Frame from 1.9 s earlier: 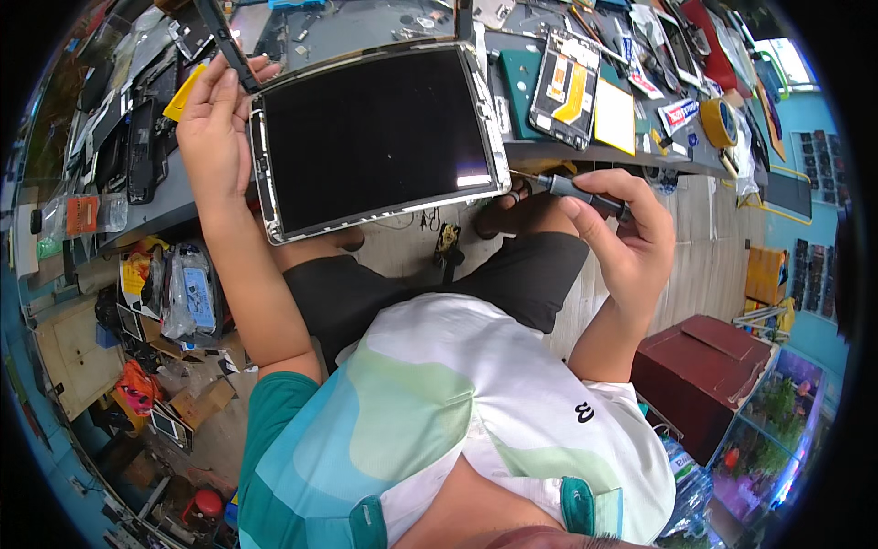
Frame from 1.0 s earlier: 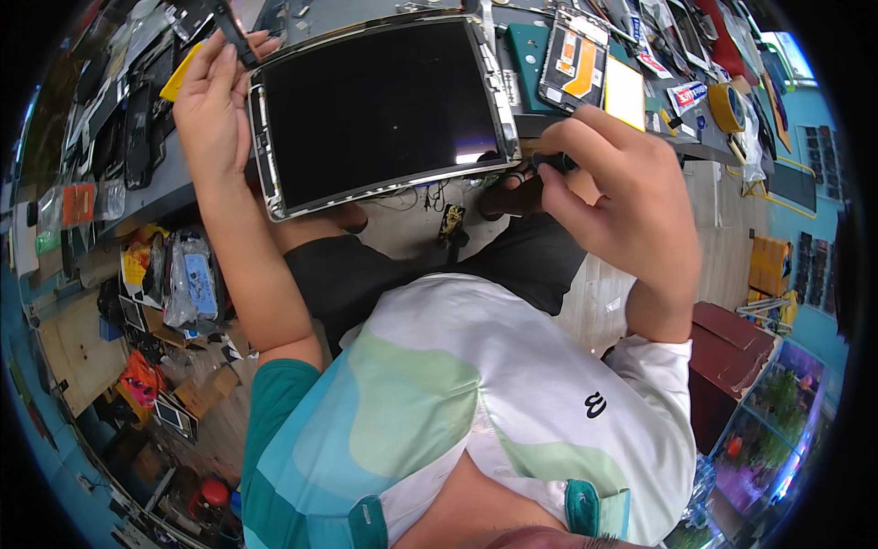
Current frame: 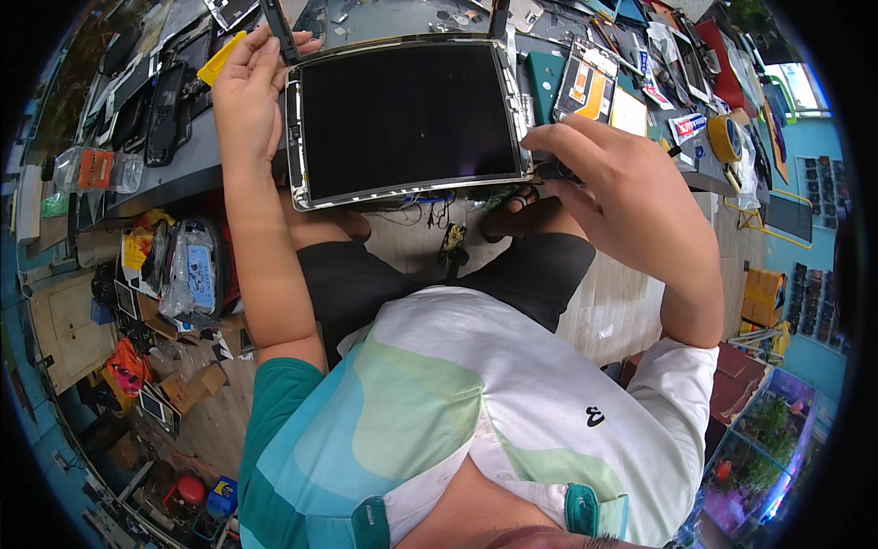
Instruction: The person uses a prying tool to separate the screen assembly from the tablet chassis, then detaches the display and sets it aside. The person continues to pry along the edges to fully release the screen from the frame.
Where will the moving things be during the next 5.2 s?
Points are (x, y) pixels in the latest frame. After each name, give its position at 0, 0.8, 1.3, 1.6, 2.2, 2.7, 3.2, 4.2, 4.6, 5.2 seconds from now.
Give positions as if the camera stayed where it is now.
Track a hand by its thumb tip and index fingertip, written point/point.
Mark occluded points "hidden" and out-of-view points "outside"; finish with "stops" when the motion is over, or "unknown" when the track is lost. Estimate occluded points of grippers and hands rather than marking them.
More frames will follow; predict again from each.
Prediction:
dark-handled precision screwdriver: (554, 170) (562, 169) (558, 172) (557, 175) (582, 152) (584, 97) (558, 103) (519, 113) (353, 188) (336, 188)
black-bordered tablet touchscreen glass: (390, 14) (388, 14) (389, 15) (386, 16) (386, 14) outside outside outside outside outside
left hand: (271, 42)/(286, 24) (269, 41)/(285, 26) (269, 42)/(284, 25) (269, 43)/(284, 26) (268, 44)/(281, 27) (271, 45)/(285, 29) (280, 47)/(293, 32) (282, 38)/(296, 21) (294, 30)/(309, 17) (299, 25)/(313, 14)
right hand: (544, 178)/(541, 144) (572, 187)/(563, 159) (556, 181)/(554, 154) (561, 190)/(557, 159) (586, 162)/(576, 136) (576, 103)/(582, 87) (569, 113)/(559, 87) (507, 132)/(514, 99) (356, 200)/(345, 181) (342, 199)/(333, 186)

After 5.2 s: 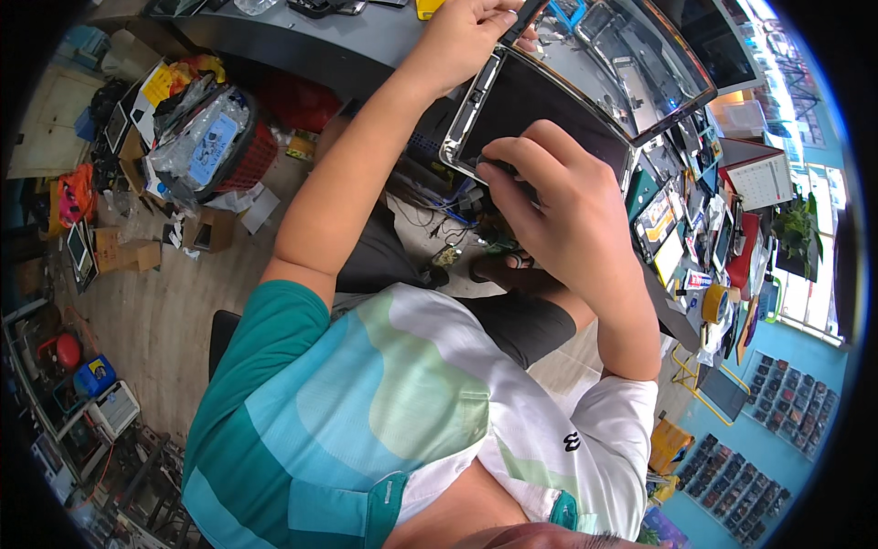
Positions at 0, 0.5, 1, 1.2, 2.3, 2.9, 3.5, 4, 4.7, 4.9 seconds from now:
dark-handled precision screwdriver: (499, 167) (476, 156) (453, 145) (459, 153) (474, 148) (476, 150) (520, 153) (660, 237) (633, 215) (636, 213)
black-bordered tablet touchscreen glass: (610, 62) (607, 50) (613, 48) (610, 46) (609, 45) (609, 46) (617, 46) (597, 55) (598, 50) (597, 47)
left hand: (511, 16)/(525, 17) (505, 17)/(520, 16) (513, 18)/(528, 18) (513, 17)/(528, 19) (513, 20)/(528, 22) (514, 18)/(529, 20) (514, 19)/(530, 19) (491, 11)/(511, 10) stops
right hand: (494, 179)/(501, 165) (444, 161)/(443, 141) (486, 174)/(475, 137) (493, 168)/(483, 145) (483, 166)/(491, 144) (488, 167)/(495, 149) (526, 166)/(517, 140) (655, 235)/(667, 231) (643, 224)/(639, 198) (648, 226)/(645, 200)

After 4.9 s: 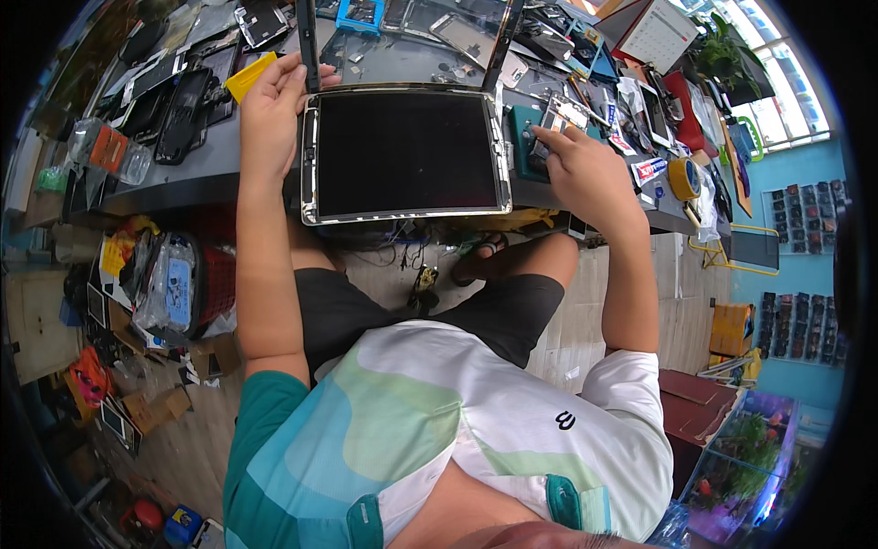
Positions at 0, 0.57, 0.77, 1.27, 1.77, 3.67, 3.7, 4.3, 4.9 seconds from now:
dark-handled precision screwdriver: (539, 151) (449, 185) (374, 210) (350, 209) (320, 220) (422, 168) (423, 169) (464, 155) (426, 116)
black tablet LCD panel: (405, 152) (405, 152) (405, 152) (395, 142) (409, 147) (434, 72) (435, 71) (454, 88) (459, 91)
black-bordered tablet touchscreen glass: (409, 30) (424, 33) (417, 30) (413, 24) (413, 18) (416, 15) (415, 15) (414, 14) (435, 23)
left hand: (302, 68)/(315, 56) (320, 61)/(333, 52) (319, 57)/(337, 48) (322, 59)/(339, 49) (322, 58)/(339, 49) (376, 71)/(333, 29) (378, 70)/(332, 25) (398, 34)/outside (392, 16)/outside
right hand: (556, 156)/(543, 133) (418, 192)/(396, 179) (378, 207)/(342, 204) (360, 197)/(341, 194) (338, 205)/(326, 199) (437, 156)/(371, 152) (439, 157)/(372, 152) (465, 150)/(383, 131) (458, 173)/(394, 143)

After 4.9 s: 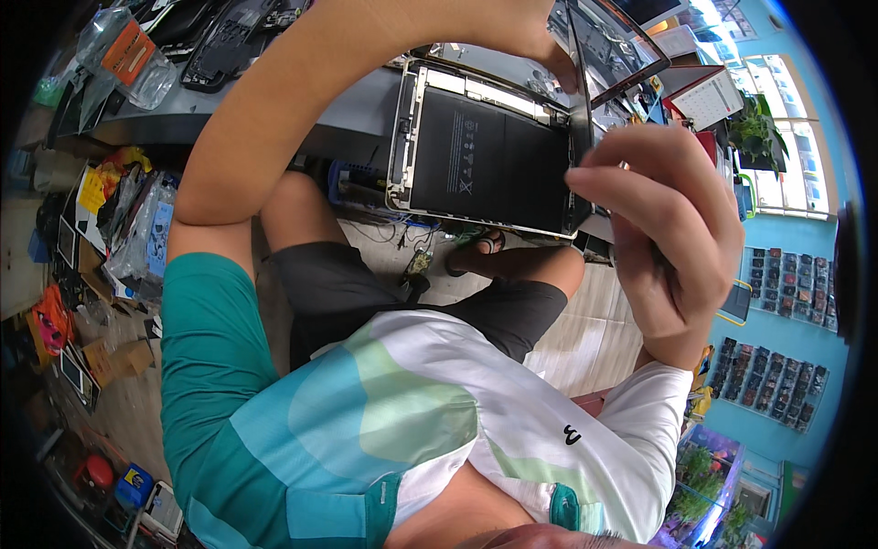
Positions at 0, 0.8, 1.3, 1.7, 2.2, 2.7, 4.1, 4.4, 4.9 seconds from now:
dark-handled precision screwdriver: (623, 167) (519, 253) (540, 181) (579, 130) (592, 112) (594, 115) (590, 110) (587, 115) (585, 115)
black tablet LCD panel: (582, 117) (608, 144) (640, 157) (652, 160) (654, 160) (655, 160) hidden (662, 161) (660, 158)
black-bordered tablet touchscreen glass: (597, 48) (530, 40) (527, 39) (518, 43) (537, 52) (542, 53) hidden (545, 57) (545, 55)
left hand: (554, 16)/outside (593, 66)/outside (629, 91)/(609, 3) (648, 102)/(620, 10) (645, 106)/(634, 24) (647, 113)/(648, 28) unknown
right hand: (622, 227)/(593, 183) (510, 277)/(502, 215) (505, 173)/(558, 155) (559, 119)/(596, 86) (578, 105)/(611, 72) (578, 108)/(615, 79) (573, 102)/(607, 82) (569, 98)/(608, 83) (565, 111)/(597, 95)

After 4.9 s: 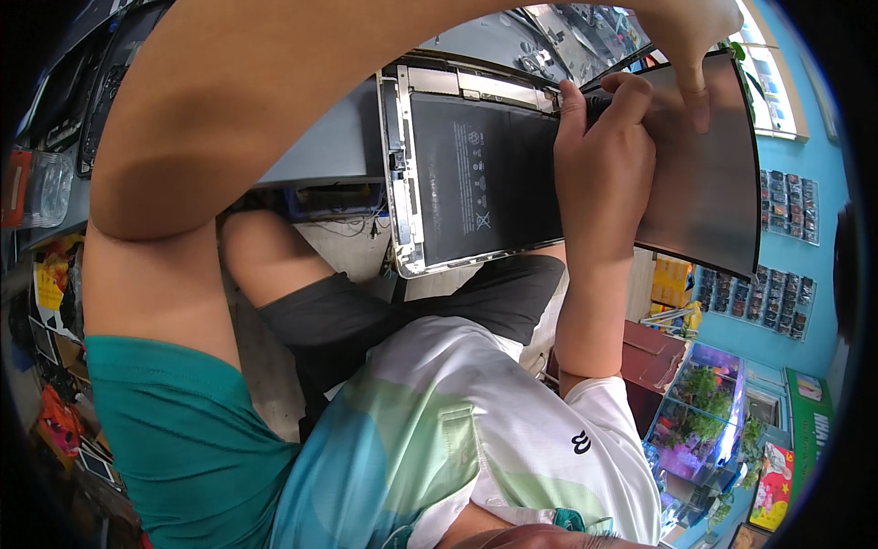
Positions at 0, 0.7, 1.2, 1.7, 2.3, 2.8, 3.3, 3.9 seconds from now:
dark-handled precision screwdriver: (595, 104) (581, 102) (586, 113) (598, 126) (598, 303) (649, 284) (620, 181) (612, 182)
black tablet LCD panel: (693, 172) (690, 170) (694, 171) (693, 171) (678, 170) (655, 168) (599, 124) (600, 128)
black-bordered tablet touchscreen glass: (556, 38) (555, 39) (561, 39) (565, 40) (525, 37) (609, 55) (601, 28) (604, 29)
left hand: (688, 126)/(666, 14) (691, 127)/(661, 11) (691, 121)/(662, 6) (694, 130)/(664, 7) (686, 120)/(671, 5) (668, 104)/(687, 13) (620, 46)/outside (620, 43)/outside
right hand: (572, 98)/(609, 81) (562, 95)/(600, 85) (563, 109)/(597, 102) (577, 119)/(602, 111) (567, 299)/(626, 309) (629, 277)/(665, 287) (604, 177)/(628, 173) (600, 182)/(622, 178)

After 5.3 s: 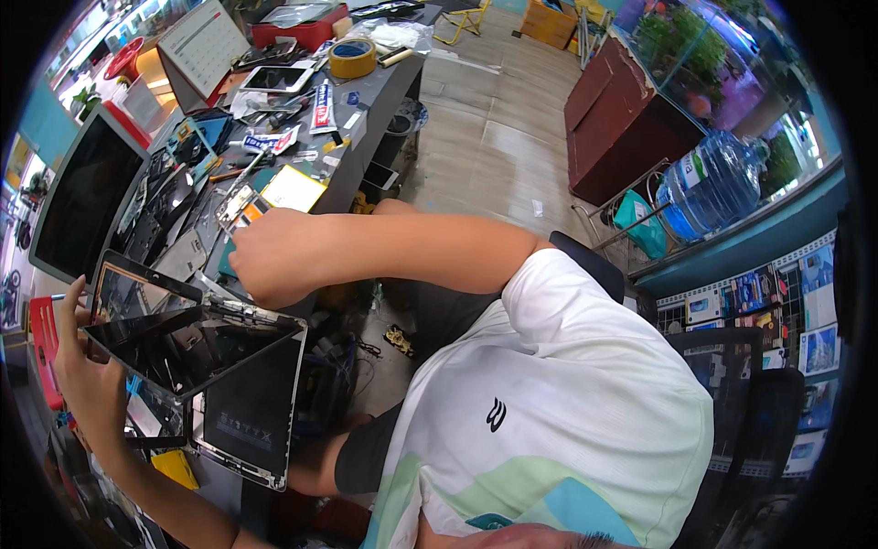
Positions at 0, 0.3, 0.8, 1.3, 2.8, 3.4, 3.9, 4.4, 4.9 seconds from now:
dark-handled precision screwdriver: hidden hidden (331, 242) (352, 473) (218, 417) (197, 404) (179, 393) (184, 371) (191, 349)
black tablet LCD panel: (195, 349) (190, 343) (186, 335) (181, 331) (185, 329) (187, 327) (186, 327) (186, 325) (207, 278)
black-bordered tablet touchscreen glass: (144, 343) (142, 337) (142, 341) (140, 350) (142, 345) (144, 341) (143, 342) (144, 340) (167, 383)
left hand: (104, 364)/(78, 276) (101, 358)/(76, 275) (109, 324)/(77, 271) (123, 316)/(75, 271) (105, 323)/(75, 268) (103, 322)/(75, 265) (102, 322)/(73, 266) (103, 316)/(72, 266) (146, 299)/(91, 282)
right hand: (267, 289)/(269, 270) (257, 273)/(255, 256) (302, 256)/(291, 234) (364, 481)/(340, 494) (254, 432)/(192, 423) (232, 419)/(178, 403) (217, 411)/(166, 395) (203, 395)/(155, 377) (199, 354)/(161, 335)

